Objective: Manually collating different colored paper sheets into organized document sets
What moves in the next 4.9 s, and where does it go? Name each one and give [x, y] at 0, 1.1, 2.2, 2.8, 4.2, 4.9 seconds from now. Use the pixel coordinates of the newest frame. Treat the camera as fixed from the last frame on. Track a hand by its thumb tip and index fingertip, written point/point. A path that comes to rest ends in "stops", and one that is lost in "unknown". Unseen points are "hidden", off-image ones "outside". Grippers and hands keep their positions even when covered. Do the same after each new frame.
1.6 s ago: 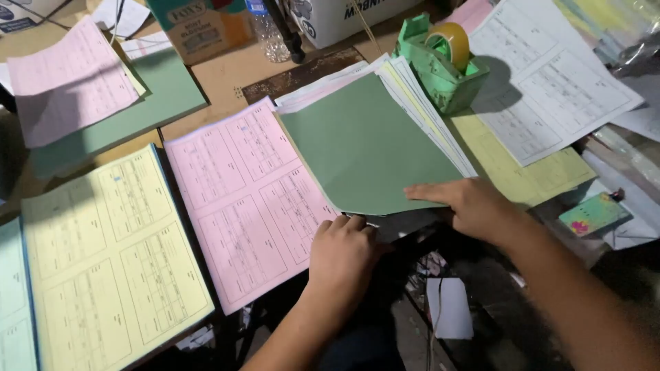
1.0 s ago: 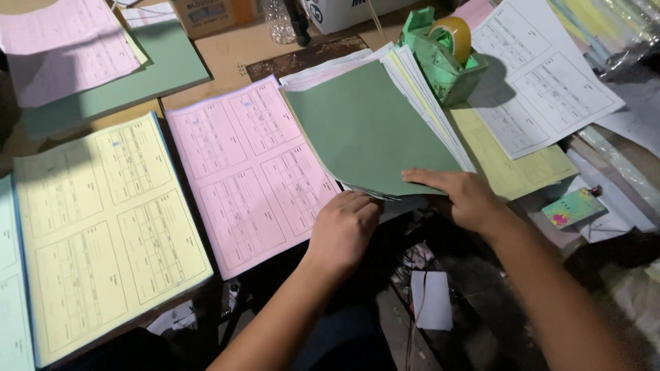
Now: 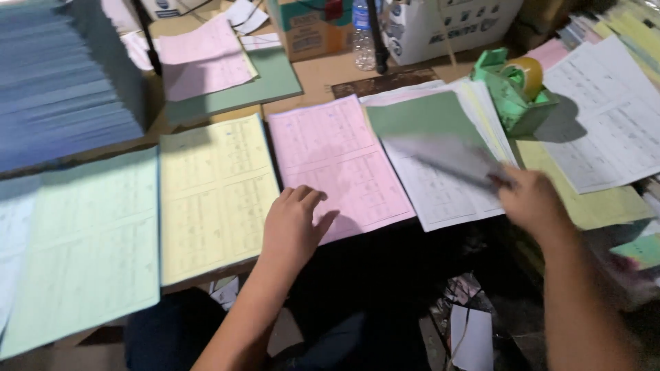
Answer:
bundle of collated sheets with green cover: [438, 139] [335, 122] hidden [70, 225] outside outside
left hand: [335, 213]/[323, 198] [225, 250]/[201, 245] [111, 274]/[99, 270] [58, 325]/[45, 319] outside outside
right hand: [506, 191]/[495, 165] [365, 130]/[389, 140] unknown

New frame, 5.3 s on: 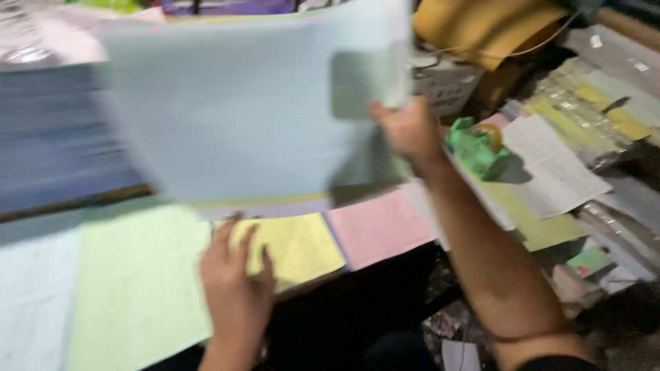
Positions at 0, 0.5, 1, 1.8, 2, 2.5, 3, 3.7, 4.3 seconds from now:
bundle of collated sheets with green cover: [258, 108] [447, 179] [453, 173] [449, 177] [453, 177] [386, 137] [366, 193] [268, 219] [272, 192]
left hand: [265, 248]/[260, 224] [476, 239]/[463, 228] [464, 245]/[452, 233] [456, 233]/[452, 232] [459, 224]/[458, 224] [371, 253]/[363, 256] [379, 248]/[373, 251] [261, 285]/[259, 286] [131, 342]/[111, 333]
right hand: [371, 105]/[386, 110] [486, 207]/[470, 200] [504, 223]/[468, 213] [486, 234]/[472, 215] [494, 236]/[474, 216] [436, 189]/[421, 176] [418, 243]/[396, 221] [308, 270]/[291, 262] [299, 198]/[315, 203]

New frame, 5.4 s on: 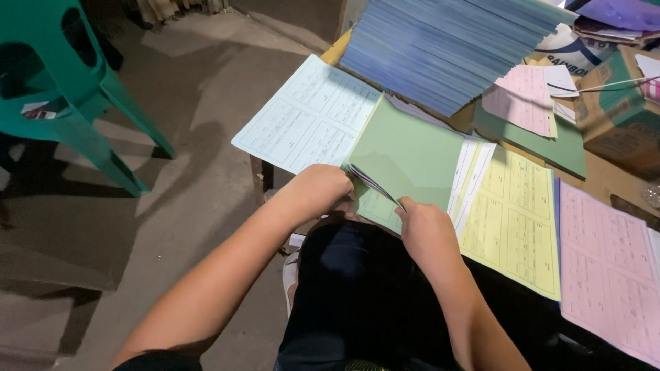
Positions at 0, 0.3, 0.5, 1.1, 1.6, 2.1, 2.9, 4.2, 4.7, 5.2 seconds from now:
bundle of collated sheets with green cover: [415, 163] [414, 161] [417, 166] [333, 91] [329, 115] [337, 108] outside outside outside outside
left hand: [347, 213]/[341, 204] [350, 202]/[344, 201] [362, 191]/[351, 196] [259, 156]/[251, 142] [257, 146]/[254, 139] [277, 106]/[278, 107] outside outside outside/[656, 353] [584, 336]/[575, 316]
right hand: [401, 214]/[402, 213] [394, 216]/[400, 213] [390, 219]/[401, 212] [329, 130]/[318, 119] [307, 157]/[314, 148] [313, 143]/[319, 132] outside outside outside outside

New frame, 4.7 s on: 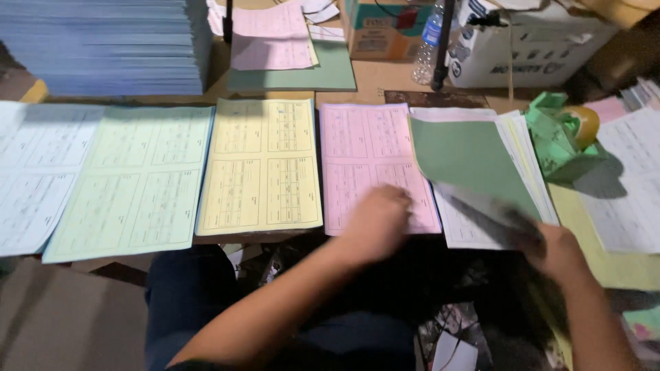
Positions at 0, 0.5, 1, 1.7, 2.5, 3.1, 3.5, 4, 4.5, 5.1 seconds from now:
bundle of collated sheets with green cover: [476, 170] [446, 107] [381, 148] [383, 147] [253, 156] [258, 157] [229, 164] [214, 120] [102, 180] [94, 179]
left hand: [409, 222]/[405, 219] [367, 234]/[357, 220] [342, 234]/[346, 235] [294, 205]/[289, 202] [224, 246]/[219, 233] [210, 235]/[205, 240] [198, 216]/[191, 234] [123, 268]/[102, 251] [88, 271]/[62, 268] [76, 268]/[61, 270]
right hand: [516, 239]/[514, 224] [492, 154]/[485, 139] [435, 200]/[421, 178] [438, 198]/[428, 179] [277, 216]/[258, 206] [282, 222]/[263, 207] [251, 231]/[254, 210] [234, 153]/[259, 162] [140, 235]/[143, 222] [137, 241]/[136, 231]

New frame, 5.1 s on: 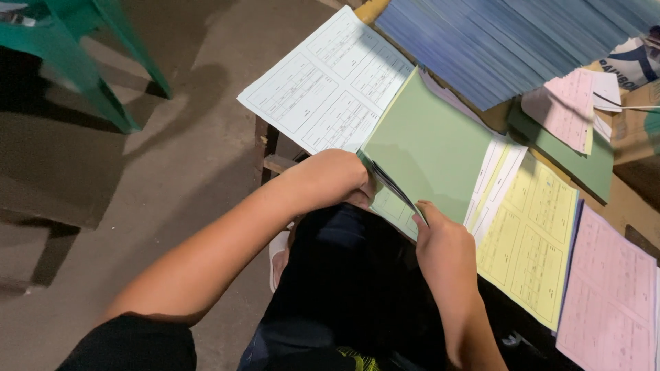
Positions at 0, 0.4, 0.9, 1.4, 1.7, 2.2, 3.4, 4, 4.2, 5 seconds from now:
bundle of collated sheets with green cover: [438, 153] [443, 164] [417, 13] [365, 81] [533, 86] outside outside outside outside outside
left hand: [364, 207]/[348, 197] [388, 185]/[372, 188] [275, 126]/[271, 108] [282, 95]/[289, 93] [482, 186]/[501, 164] outside outside outside outside [593, 352]/[589, 338]
right hand: [417, 221]/[417, 210] [400, 223]/[416, 207] [404, 92]/[404, 88] [314, 127]/[323, 123] [614, 134]/[602, 125] outside outside outside outside outside

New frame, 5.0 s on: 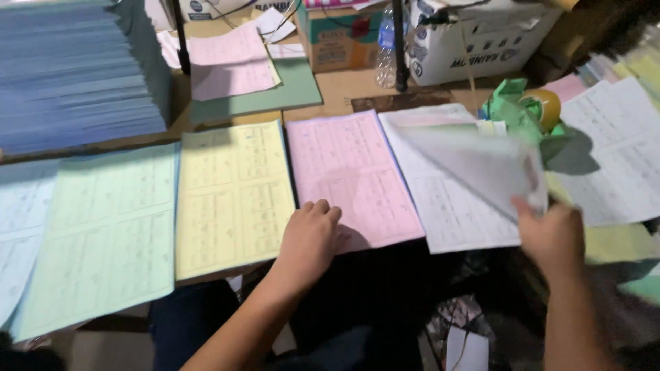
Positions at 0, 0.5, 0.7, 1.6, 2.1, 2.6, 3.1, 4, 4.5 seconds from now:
bundle of collated sheets with green cover: [474, 160] [345, 174] [334, 178] [210, 188] [205, 184] [228, 170] [63, 226] [9, 163] outside
left hand: [346, 234]/[332, 228] [331, 252]/[328, 252] [330, 243]/[328, 243] [187, 271]/[183, 282] [187, 269]/[177, 282] [127, 297]/[102, 291] [63, 323]/[53, 327] outside outside
right hand: [515, 201]/[534, 206] [393, 231]/[373, 213] [385, 238]/[371, 212] [268, 253]/[241, 233] [256, 251]/[238, 233] [283, 208]/[274, 184] [124, 285]/[101, 275] [29, 169]/[57, 169] outside

